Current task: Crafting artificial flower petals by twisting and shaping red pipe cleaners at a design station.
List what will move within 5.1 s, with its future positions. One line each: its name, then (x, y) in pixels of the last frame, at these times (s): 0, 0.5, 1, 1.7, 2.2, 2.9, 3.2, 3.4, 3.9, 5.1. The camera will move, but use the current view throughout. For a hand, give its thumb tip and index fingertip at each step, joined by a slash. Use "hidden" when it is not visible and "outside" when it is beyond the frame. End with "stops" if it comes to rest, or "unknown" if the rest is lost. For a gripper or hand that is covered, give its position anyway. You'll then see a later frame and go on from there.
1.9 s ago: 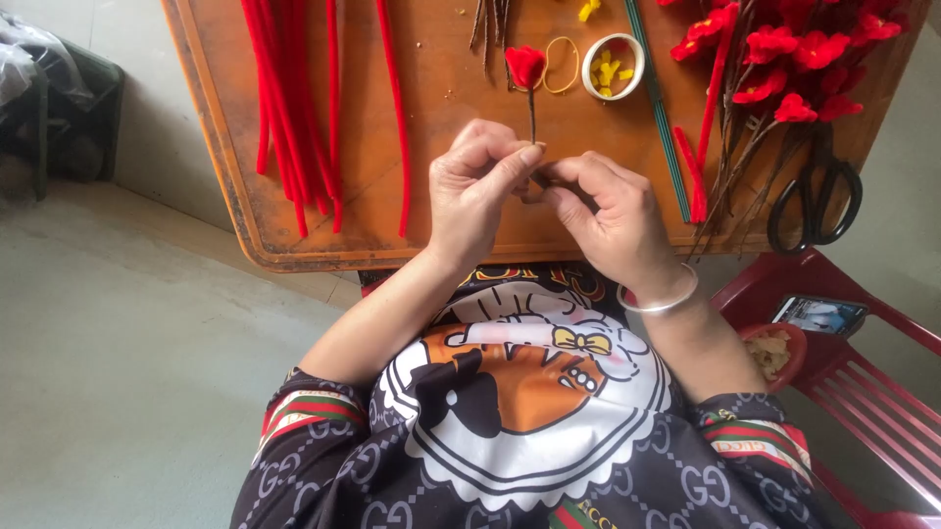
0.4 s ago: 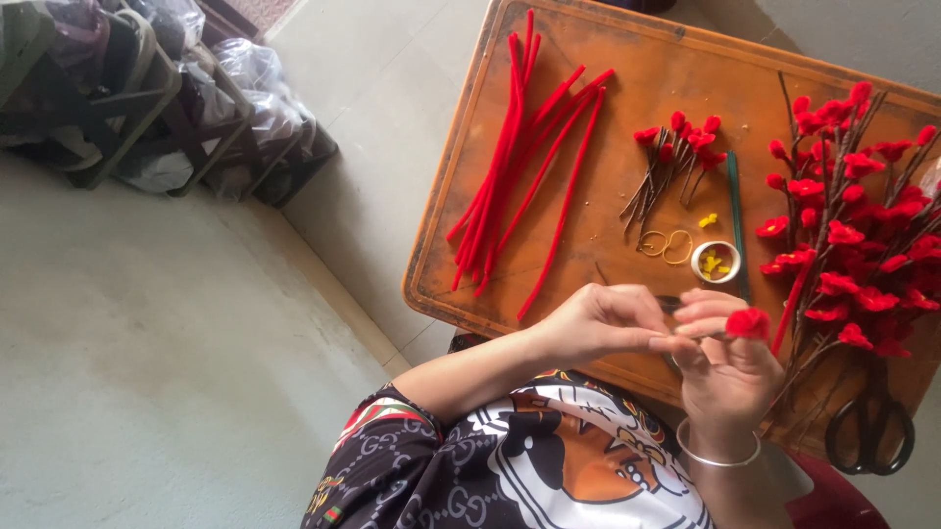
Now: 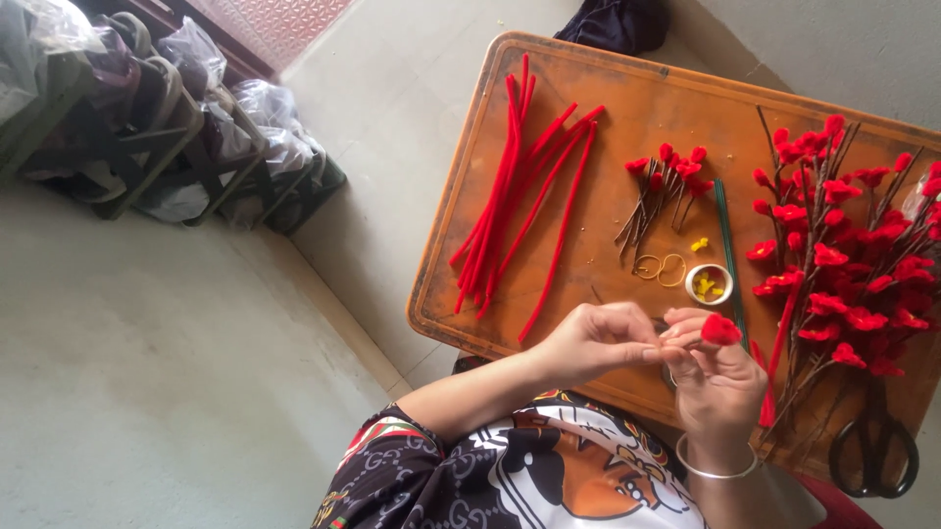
red pipe-cleaner flower on a brown stem: (719, 331) (729, 344) (728, 339) (711, 310) (728, 342) (655, 320) (653, 328) (661, 332) (660, 334) (651, 353)
left hand: (655, 357)/(658, 353) (656, 357)/(653, 357) (653, 344)/(649, 349) (649, 345)/(647, 353) (651, 353)/(655, 356) (657, 341)/(659, 324) (658, 340)/(659, 320) (657, 343)/(660, 329) (658, 337)/(661, 331) (647, 364)/(644, 350)
right hand: (668, 352)/(670, 346) (664, 353)/(673, 347) (659, 340)/(677, 332) (646, 341)/(669, 330) (662, 341)/(664, 338) (626, 339)/(635, 344) (688, 338)/(695, 328) (676, 336)/(673, 331) (676, 348)/(674, 342) (653, 350)/(664, 349)

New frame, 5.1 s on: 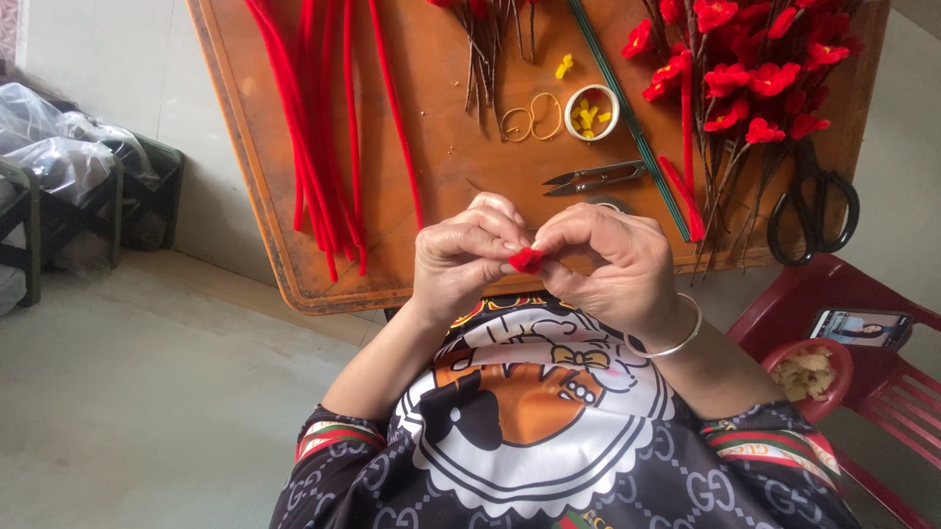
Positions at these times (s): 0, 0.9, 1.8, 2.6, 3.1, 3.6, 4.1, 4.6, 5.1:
red pipe-cleaner flower on a brown stem: (526, 260) (509, 249) (519, 270) (518, 224) (523, 223) (523, 227) (527, 228) (527, 223) (516, 229)
left hand: (528, 273)/(520, 257) (506, 255)/(505, 241) (515, 272)/(516, 258) (519, 239)/(507, 225) (525, 232)/(510, 225) (523, 235)/(509, 219) (516, 234)/(523, 237) (520, 231)/(522, 225) (519, 235)/(512, 205)
right hand: (526, 256)/(535, 252) (526, 254)/(512, 252) (535, 255)/(524, 260) (532, 225)/(519, 224) (527, 233)/(527, 232) (531, 235)/(537, 222) (529, 227)/(527, 211) (525, 225)/(525, 213) (521, 229)/(515, 225)

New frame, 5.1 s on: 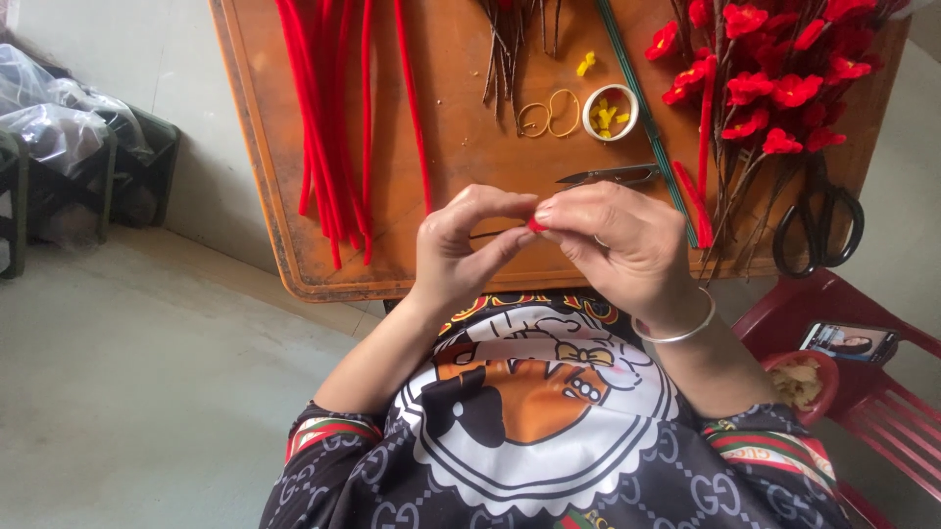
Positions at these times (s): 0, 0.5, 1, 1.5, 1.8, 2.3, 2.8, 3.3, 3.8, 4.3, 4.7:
red pipe-cleaner flower on a brown stem: (535, 225) (539, 234) (541, 242) (551, 244) (551, 247) (546, 254) (531, 260) (529, 232) (537, 243) (539, 223) (539, 222)
left hand: (536, 231)/(531, 201) (540, 251)/(532, 231) (542, 255)/(530, 239) (546, 250)/(542, 246) (537, 254)/(542, 259) (539, 259)/(533, 252) (523, 264)/(516, 251) (524, 241)/(520, 226) (528, 249)/(525, 236) (542, 242)/(531, 214) (529, 230)/(530, 210)
right hand: (541, 225)/(536, 221) (546, 233)/(547, 219) (544, 263)/(553, 223) (545, 253)/(552, 239) (545, 256)/(554, 246) (544, 269)/(556, 248) (544, 252)/(543, 257) (535, 250)/(536, 237) (540, 243)/(551, 249) (554, 222)/(550, 226) (548, 231)/(548, 223)

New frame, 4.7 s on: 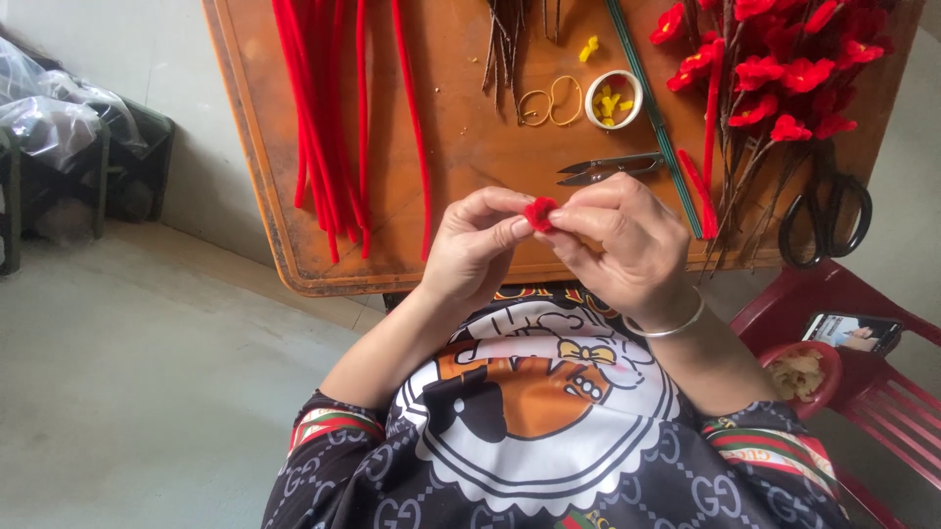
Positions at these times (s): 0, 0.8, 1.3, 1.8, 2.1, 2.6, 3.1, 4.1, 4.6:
red pipe-cleaner flower on a brown stem: (540, 215) (539, 207) (539, 209) (542, 212) (539, 219) (546, 233) (541, 242) (537, 238) (537, 219)
left hand: (530, 223)/(530, 202) (530, 217)/(528, 202) (539, 225)/(527, 210) (542, 224)/(526, 214) (542, 237)/(537, 202) (536, 232)/(546, 214) (535, 239)/(552, 218) (538, 237)/(552, 222) (536, 221)/(543, 192)
right hand: (549, 225)/(549, 216) (545, 207)/(556, 193) (548, 220)/(547, 216) (539, 230)/(549, 218) (555, 228)/(546, 235) (556, 223)/(558, 225) (553, 221)/(551, 238) (553, 226)/(552, 242) (552, 205)/(551, 217)

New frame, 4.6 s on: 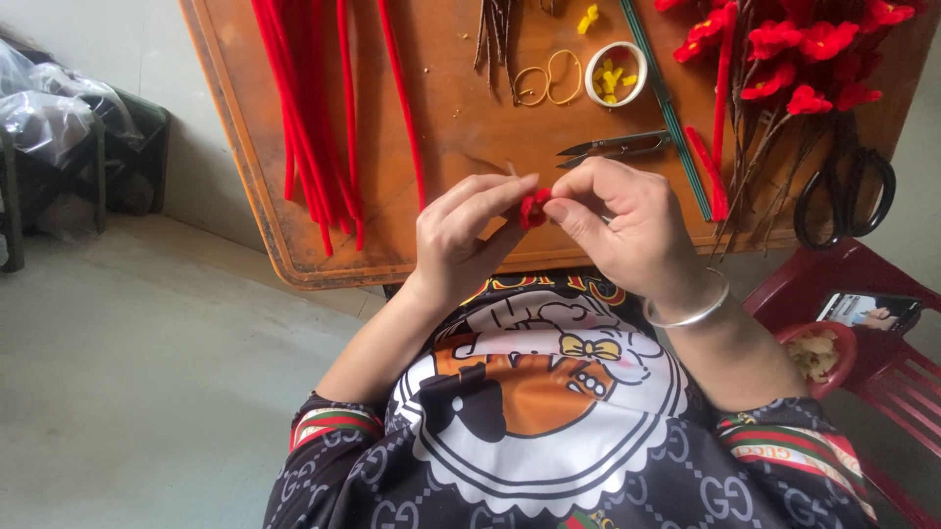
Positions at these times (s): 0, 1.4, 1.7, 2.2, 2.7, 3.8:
left hand: (533, 209)/(539, 179) (538, 214)/(554, 199) (536, 211)/(539, 191) (540, 213)/(553, 201) (536, 208)/(542, 182) (548, 233)/(537, 216)
right hand: (549, 192)/(549, 205) (546, 200)/(542, 216) (549, 214)/(552, 215) (554, 219)/(551, 230) (546, 208)/(553, 211) (553, 228)/(542, 224)

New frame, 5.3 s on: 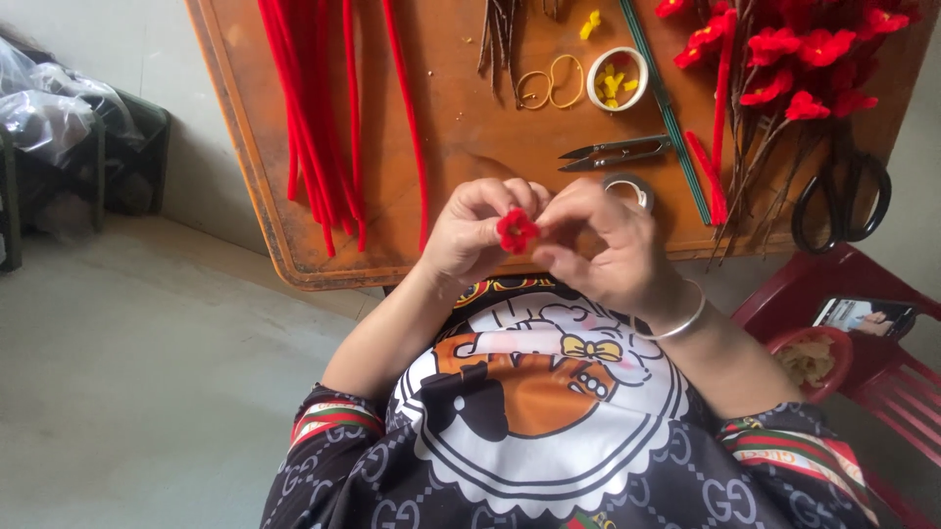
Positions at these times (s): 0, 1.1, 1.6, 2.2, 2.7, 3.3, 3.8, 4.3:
red pipe-cleaner flower on a brown stem: (516, 231) (538, 235) (539, 224) (541, 236) (539, 234) (544, 235) (541, 230) (530, 211)
left hand: (509, 232)/(515, 219) (537, 252)/(543, 183) (538, 232)/(537, 210) (534, 233)/(546, 220) (540, 226)/(548, 219) (540, 220)/(546, 215) (543, 228)/(542, 212) (542, 216)/(535, 190)
right hand: (528, 246)/(535, 221) (548, 233)/(535, 227) (561, 211)/(557, 200) (554, 218)/(556, 235) (552, 215)/(546, 216) (546, 210)/(554, 221) (552, 215)/(555, 215) (528, 203)/(528, 204)

